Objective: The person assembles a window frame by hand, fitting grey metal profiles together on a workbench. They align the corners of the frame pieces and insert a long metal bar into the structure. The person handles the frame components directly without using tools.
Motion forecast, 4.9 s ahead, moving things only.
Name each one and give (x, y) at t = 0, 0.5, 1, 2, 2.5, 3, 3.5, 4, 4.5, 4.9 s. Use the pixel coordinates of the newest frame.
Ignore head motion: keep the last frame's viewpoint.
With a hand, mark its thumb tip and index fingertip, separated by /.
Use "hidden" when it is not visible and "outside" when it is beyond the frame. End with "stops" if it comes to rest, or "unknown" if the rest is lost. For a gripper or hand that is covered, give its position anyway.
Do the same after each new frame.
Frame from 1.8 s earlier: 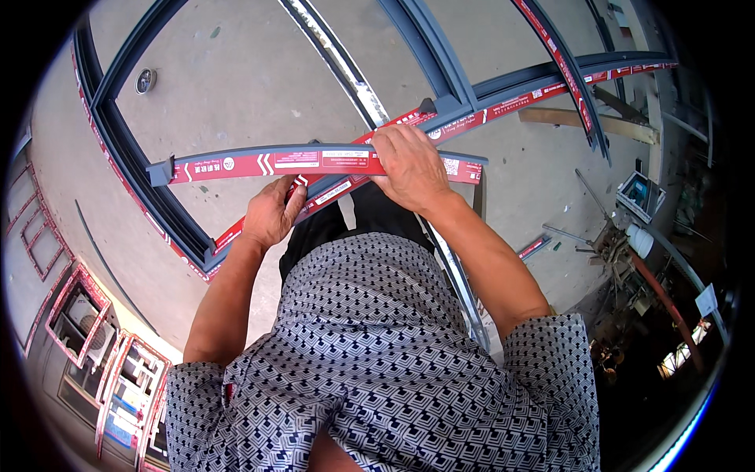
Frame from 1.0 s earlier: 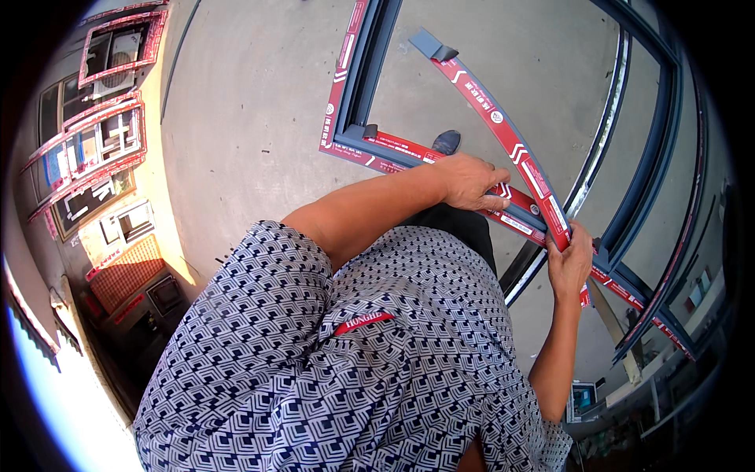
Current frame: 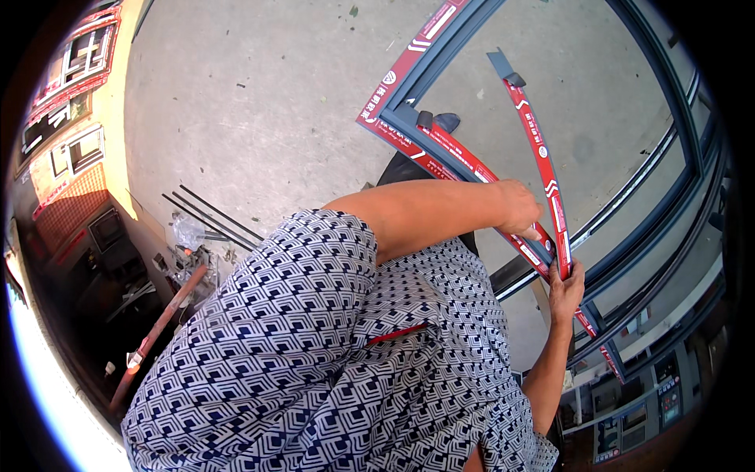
short grey strip with red film: (544, 165) (544, 172) (544, 174) (558, 206) (556, 219) (546, 199) stops
short grey strip with red film: (493, 181) (493, 178) (492, 179) (522, 217) (516, 207) (513, 201) (519, 207) (517, 206) stops
left hand: (534, 240)/(523, 213) (530, 244)/(523, 216) (525, 245)/(521, 217) (493, 225)/(525, 205) (481, 216)/(516, 195) (483, 213)/(514, 191) (514, 224)/(514, 191) (509, 214)/(514, 192) (485, 218)/(512, 191) (481, 211)/(513, 195)
right hand: (557, 261)/(568, 259) (557, 261)/(567, 259) (555, 260)/(566, 258) (542, 254)/(557, 255) (539, 248)/(556, 252) (537, 242)/(552, 244) (542, 246)/(552, 248) (538, 247)/(551, 249) (537, 246)/(551, 246) (528, 255)/(551, 253)

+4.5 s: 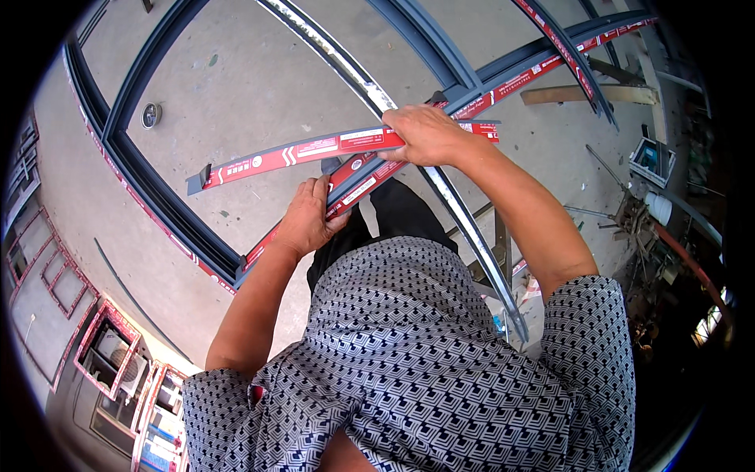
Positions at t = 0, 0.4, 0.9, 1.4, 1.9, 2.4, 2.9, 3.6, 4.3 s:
short grey strip with red film: (328, 145) (327, 146) (316, 165) (319, 163) (430, 17) (467, 40) (457, 38) stops
short grey strip with red film: (339, 176) (341, 176) (337, 182) (338, 184) (342, 176) (340, 177) (339, 177) (331, 185) (305, 208)
left hand: (346, 215)/(327, 177) (342, 215)/(330, 177) (344, 213)/(331, 181) (345, 216)/(331, 181) (350, 213)/(334, 182) (346, 215)/(330, 178) (343, 215)/(329, 178) (355, 211)/(338, 180) (273, 200)/(249, 197)
right hand: (385, 157)/(399, 130) (397, 170)/(405, 132) (400, 172)/(398, 136) (399, 176)/(395, 129) (490, 90)/(511, 76) (514, 101)/(538, 89) (440, 82)/(456, 46) (357, 167)/(358, 140) (370, 160)/(372, 137)

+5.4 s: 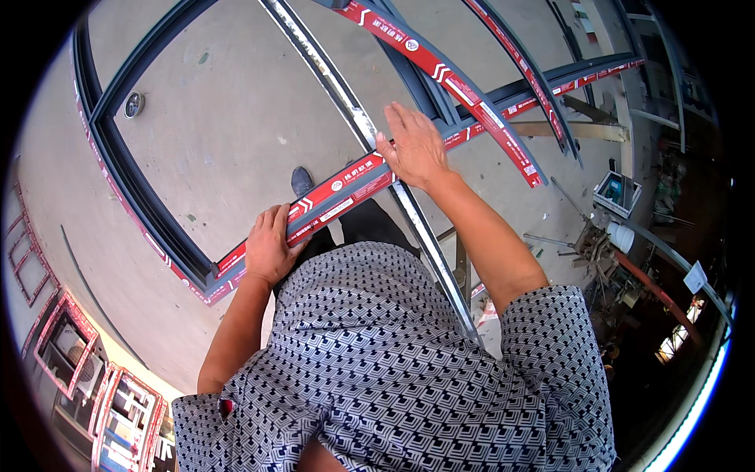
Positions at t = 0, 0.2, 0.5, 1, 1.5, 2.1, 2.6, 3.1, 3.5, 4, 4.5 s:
short grey strip with red film: (454, 83) (454, 83) (428, 79) (381, 68) (277, 86) (161, 62) (158, 36) (163, 24) (164, 21) (162, 21) (159, 26)
short grey strip with red film: (314, 199) (312, 200) (313, 264) stops
left hand: (306, 238)/(287, 204) (302, 238)/(285, 204) (296, 238)/(279, 205) (300, 243)/(279, 206) (286, 123)/(281, 105) (144, 65)/(175, 57) (131, 45)/(157, 41) (122, 49)/(139, 47) (116, 50)/(136, 47) (118, 48)/(138, 44) (120, 42)/(146, 43)
right hand: (379, 134)/(389, 106) (396, 139)/(407, 109) (451, 102)/(470, 89) (439, 108)/(450, 97) (386, 93)/(380, 70) (258, 23)/outside (434, 32)/(465, 16) (424, 47)/(450, 37) (423, 46)/(449, 39) (425, 45)/(450, 39) (434, 45)/(461, 39)

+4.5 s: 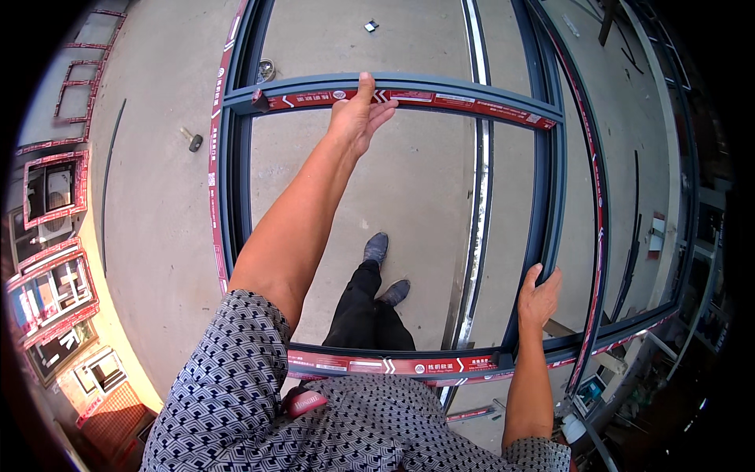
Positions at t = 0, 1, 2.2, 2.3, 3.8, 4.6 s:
short grey strip with red film: (407, 99) (398, 98) (390, 101) (390, 101) (381, 104) (400, 106)
left hand: (371, 71)/(378, 90) (381, 72)/(389, 98) (372, 92)/(351, 84) (372, 92)/(351, 84) (336, 66)/(323, 92) (409, 95)/(385, 91)
right hand: (539, 267)/(554, 268) (436, 94)/(450, 74) (422, 93)/(433, 81) (422, 92)/(433, 81) (426, 92)/(439, 82) (418, 96)/(427, 87)

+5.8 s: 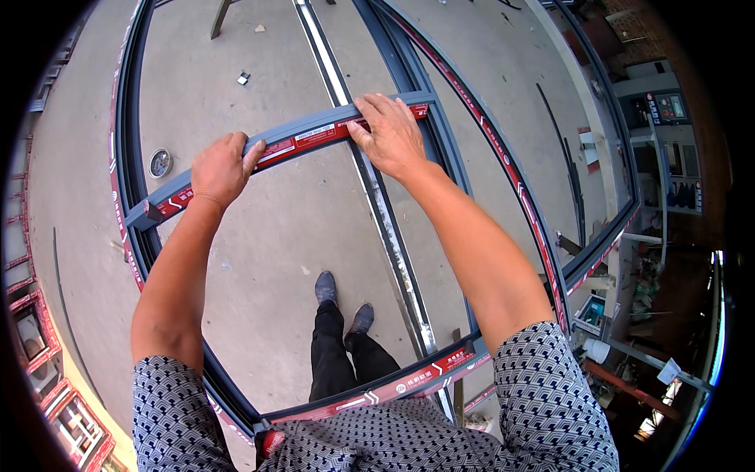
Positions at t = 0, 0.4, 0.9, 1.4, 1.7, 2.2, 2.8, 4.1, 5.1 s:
short grey strip with red film: (283, 147) (287, 146) (279, 164) stops
long grey strip with red film: (486, 127) (486, 127) (488, 150) (485, 158) (491, 161) (499, 198) stops
long grey strip with red film: (492, 124) (492, 124) (497, 142) (491, 154) (495, 155) (506, 190) stops
left hand: (258, 145)/(238, 149) (258, 143)/(238, 148) (260, 168)/(238, 143) (350, 380)/(335, 361) (359, 391)/(348, 377) (356, 387)/(346, 374) (362, 390)/(353, 368) (367, 445)/(367, 428) (451, 458)/(455, 448)
right hand: (353, 126)/(360, 101) (526, 203)/(549, 187) (530, 260)/(549, 244) (528, 282)/(546, 265) (530, 294)/(550, 278) (523, 343)/(543, 333) (424, 428)/(437, 422) outside outside

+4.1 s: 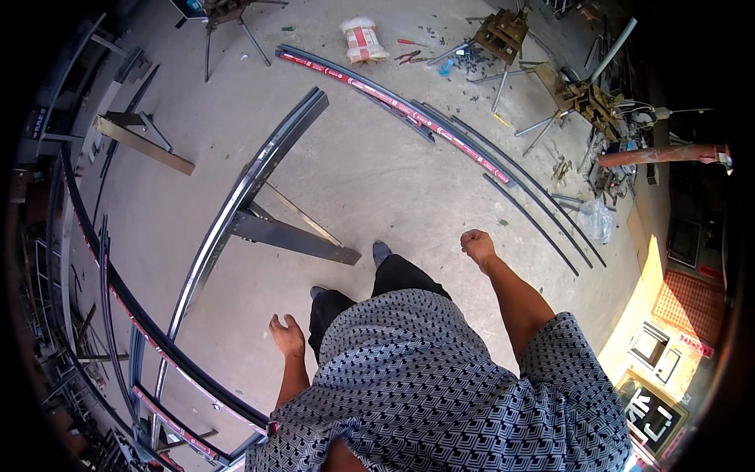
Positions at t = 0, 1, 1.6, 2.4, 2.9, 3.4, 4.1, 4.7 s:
long grey strip with red film: (108, 324) (108, 324) (108, 324) (108, 324) (108, 324) (108, 324) (108, 324) (122, 336)
long grey strip with red film: (104, 319) (104, 319) (104, 319) (104, 319) (104, 319) (104, 319) (104, 319) (120, 326)
left hand: (285, 315)/(272, 315) (284, 164)/(273, 164) (276, 161)/(280, 171) (281, 151)/(292, 169) (261, 160)/(283, 169) (187, 186)/(200, 175) (138, 245)/(151, 239) (131, 258)/(135, 250)
right hand: (460, 237)/(459, 241) (451, 111)/(449, 116) (394, 49)/(398, 53) (316, 31)/(319, 33) (236, 45)/(240, 46) (163, 101)/(168, 101) (109, 175)/(115, 175) (118, 234)/(126, 237)

